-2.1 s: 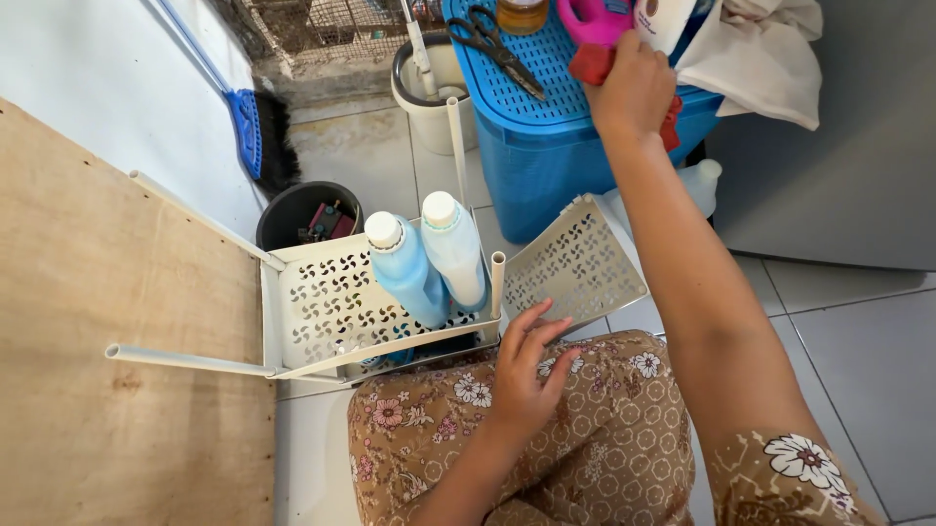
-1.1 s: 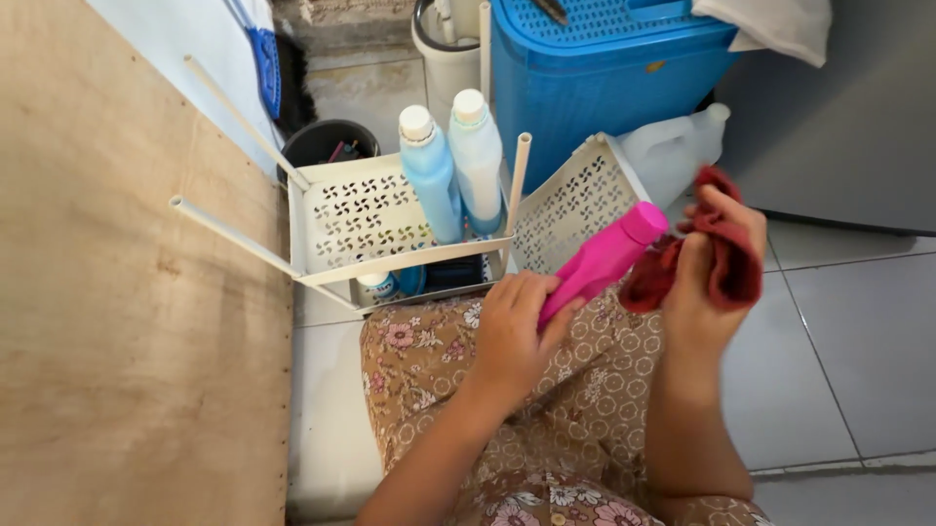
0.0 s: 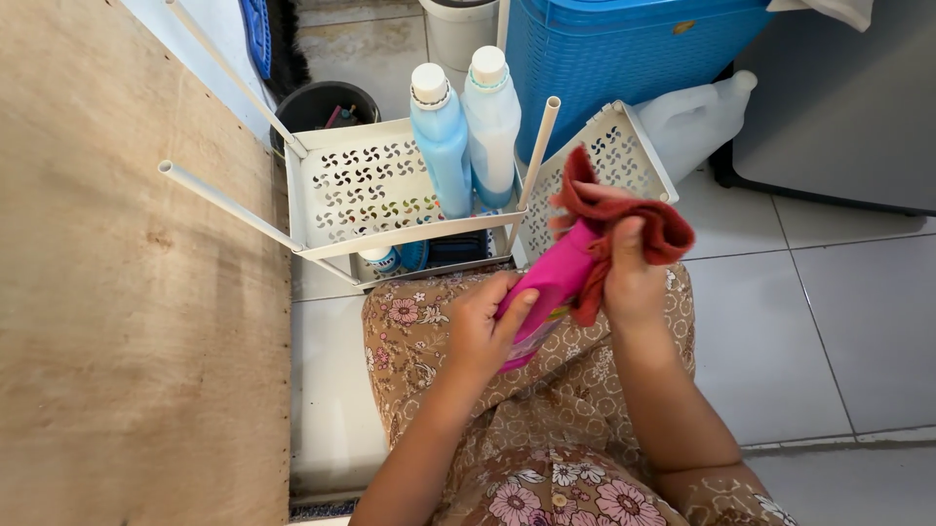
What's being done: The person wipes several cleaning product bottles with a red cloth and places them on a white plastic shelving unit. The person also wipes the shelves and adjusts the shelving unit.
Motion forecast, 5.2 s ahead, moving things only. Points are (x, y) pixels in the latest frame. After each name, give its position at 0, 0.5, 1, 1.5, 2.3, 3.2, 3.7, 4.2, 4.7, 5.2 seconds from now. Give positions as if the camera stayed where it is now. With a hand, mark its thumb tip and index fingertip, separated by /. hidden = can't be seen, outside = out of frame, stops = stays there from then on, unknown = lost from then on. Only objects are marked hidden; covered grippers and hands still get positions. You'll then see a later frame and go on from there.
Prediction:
pink detergent bottle: (548, 289) (529, 288) (474, 244) (469, 295) (445, 279) (383, 270) (315, 127) (378, 123) (390, 133) (385, 137)
red cloth: (629, 226) (602, 245) (540, 289) (506, 264) (510, 272) (466, 287) (470, 260) (481, 251) (486, 251) (492, 256)
left hand: (538, 292)/(527, 285) (497, 279)/(505, 288) (439, 264)/(427, 237) (446, 315)/(483, 273) (459, 295)/(443, 266) (386, 284)/(358, 246) (324, 143)/(287, 129) (356, 143)/(333, 144) (379, 155)/(352, 146) (372, 169)/(361, 153)
right hand: (631, 224)/(585, 191) (600, 222)/(585, 205) (490, 301)/(495, 253) (472, 269)/(474, 199) (486, 236)/(478, 239) (442, 268)/(444, 249) (457, 246)/(455, 243) (469, 235)/(470, 240) (473, 232)/(477, 239) (479, 234)/(481, 236)

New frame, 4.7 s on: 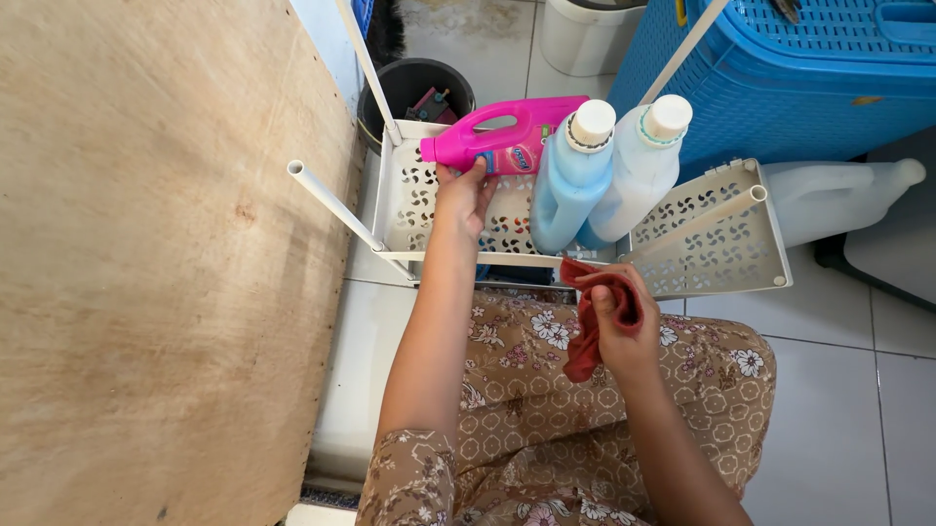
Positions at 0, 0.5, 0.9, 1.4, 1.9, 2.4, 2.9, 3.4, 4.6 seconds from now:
pink detergent bottle: (500, 139) (498, 144) (476, 140) stops
gold Klin detergent bottle: hidden hidden hidden outside outside outside outside (724, 278) (664, 384)
red cloth: (600, 307) (606, 316) (860, 295) outside outside outside outside (810, 327) (855, 403)
left hand: (483, 158)/(454, 141) (476, 175)/(465, 152) (573, 251)/(578, 238) (788, 278)/(828, 260) (780, 257)/(803, 243) (768, 247)/(789, 231) (809, 278)/(831, 238) (730, 333)/(708, 264) (638, 442)/(635, 349)
right hand: (593, 285)/(588, 288) (601, 290)/(595, 287) (898, 260)/(854, 255) outside outside outside outside (784, 316)/(805, 258) (784, 387)/(738, 366)

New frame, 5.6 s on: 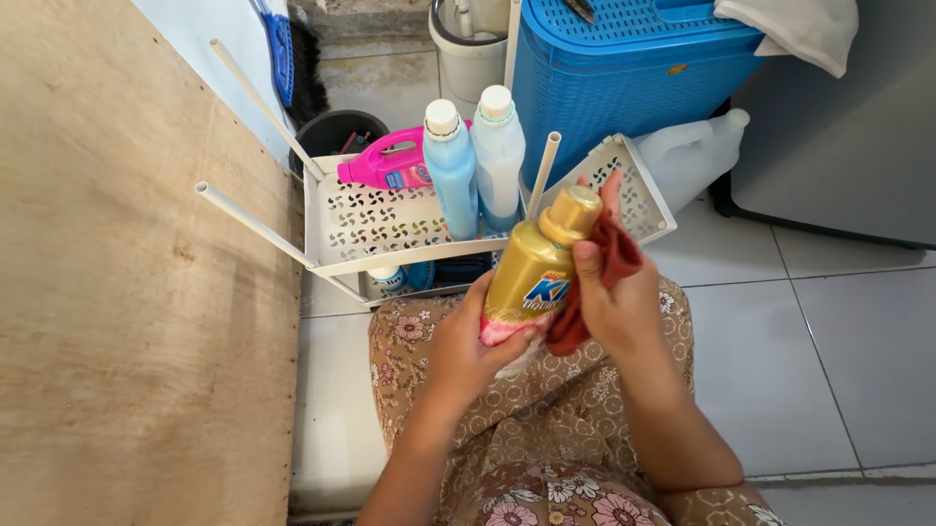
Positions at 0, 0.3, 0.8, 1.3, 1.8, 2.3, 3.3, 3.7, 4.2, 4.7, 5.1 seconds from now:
gold Klin detergent bottle: (534, 278) (521, 283) (524, 283) (512, 320) (484, 279) (488, 312) (354, 234) (367, 180) (404, 178) (396, 187) (396, 187)
red cloth: (603, 270) (540, 282) (559, 331) (572, 297) (519, 301) (529, 290) (487, 285) (536, 283) (555, 280) (643, 248) (667, 249)
white perforated shelf tray: (617, 187) (617, 187) (617, 187) (617, 187) (617, 187) (617, 187) (617, 187) (617, 187) (617, 187) (617, 187) (588, 214)
left hand: (532, 333)/(498, 271) (535, 324)/(498, 263) (518, 337)/(498, 281) (471, 322)/(509, 303) (473, 314)/(465, 260) (428, 300)/(488, 295) (381, 260)/(320, 247) (404, 188)/(345, 191) (428, 199)/(380, 193) (442, 241)/(391, 228) (528, 275)/(523, 262)
right hand: (574, 247)/(609, 183) (526, 266)/(552, 204) (513, 334)/(559, 261) (542, 274)/(505, 183) (486, 290)/(519, 223) (482, 287)/(498, 195) (470, 260)/(460, 245) (524, 249)/(514, 242) (543, 244)/(532, 237) (638, 212)/(639, 202) (643, 204)/(672, 195)

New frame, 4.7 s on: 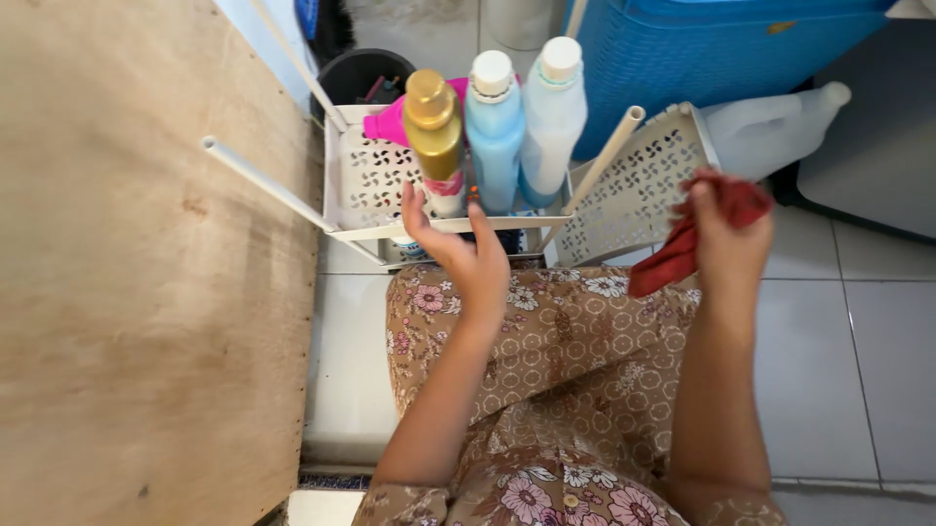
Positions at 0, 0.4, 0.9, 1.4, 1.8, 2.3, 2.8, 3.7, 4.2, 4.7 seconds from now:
red cloth: (699, 231) (714, 229) (759, 217) outside (934, 259) (696, 104) (655, 93) (651, 103) (640, 109) (650, 108)
white perforated shelf tray: (638, 187) (627, 184) (667, 174) outside (785, 4) outside outside (434, 11) (430, 21) (431, 22)
left hand: (476, 210)/(421, 193) (567, 253)/(564, 239) (576, 248)/(598, 241) (665, 245)/(657, 175) (528, 132)/(427, 26) (232, 158)/(149, 95) (193, 167)/(162, 133) (195, 162)/(185, 140) (195, 162)/(189, 142) (191, 161)/(182, 136)
right hand: (700, 190)/(701, 178) (695, 177)/(729, 169) (743, 184)/(776, 156) outside outside outside outside outside outside outside

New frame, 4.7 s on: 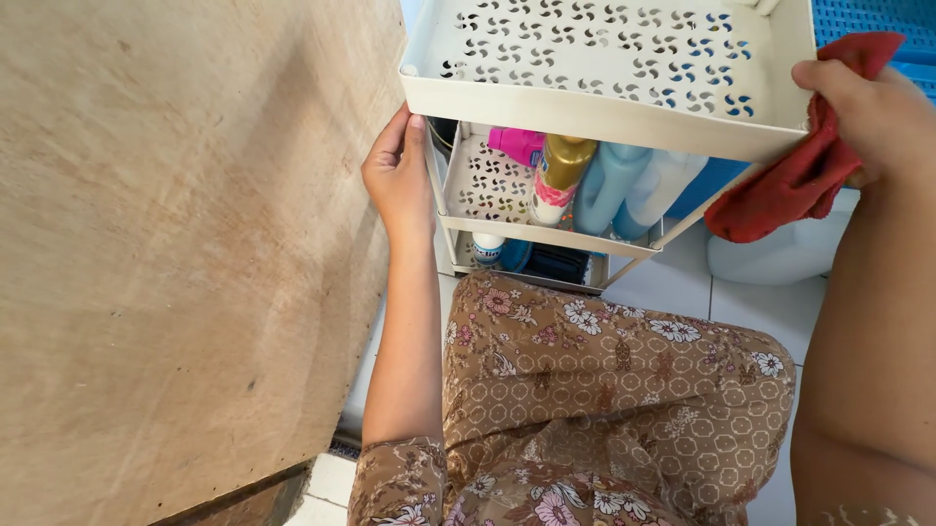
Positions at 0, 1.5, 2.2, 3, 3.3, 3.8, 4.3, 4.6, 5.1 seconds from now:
red cloth: (797, 164) (788, 172) (790, 162) (788, 172) (813, 158) (541, 128) (823, 205) (811, 206) (759, 228)
white perforated shelf tray: (607, 61) (598, 64) (604, 62) (594, 68) (589, 75) (598, 76) (613, 78) (610, 70) (617, 59)
left hand: (416, 115)/(408, 96) (417, 120)/(400, 81) (405, 93)/(400, 66) (423, 115)/(394, 62) (421, 128)/(401, 82) (425, 127)/(411, 92) (572, 168)/(594, 138) (737, 168)/(781, 121) (753, 164)/(752, 139)
right hand: (804, 67)/(805, 66) (795, 81)/(793, 81) (796, 74)/(795, 82) (788, 71)/(781, 75) (783, 73)/(789, 52) (545, 126)/(524, 103) (840, 167)/(819, 102) (827, 190)/(813, 124) (754, 184)/(768, 135)

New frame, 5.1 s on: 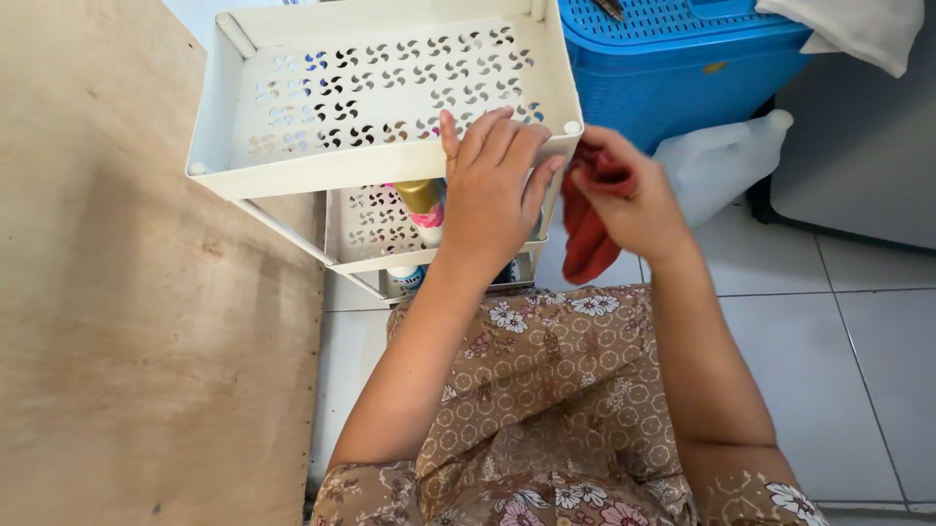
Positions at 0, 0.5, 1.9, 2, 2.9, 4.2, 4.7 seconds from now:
red cloth: (592, 212) (585, 91) (546, 107) (547, 108) (565, 107) (580, 215) (450, 221)
white perforated shelf tray: (388, 95) (421, 75) (407, 107) (410, 107) (372, 96) (381, 89) (332, 102)
left hand: (555, 160)/(545, 137) (573, 155)/(562, 140) (563, 8)/outside (559, 2)/outside outside (559, 126)/(556, 112) (253, 229)/(202, 218)
right hand: (576, 171)/(570, 123) (558, 66)/(555, 43) (531, 65)/(532, 24) (530, 65)/(531, 21) (563, 52)/(572, 25) (568, 171)/(567, 159) (432, 204)/(417, 175)

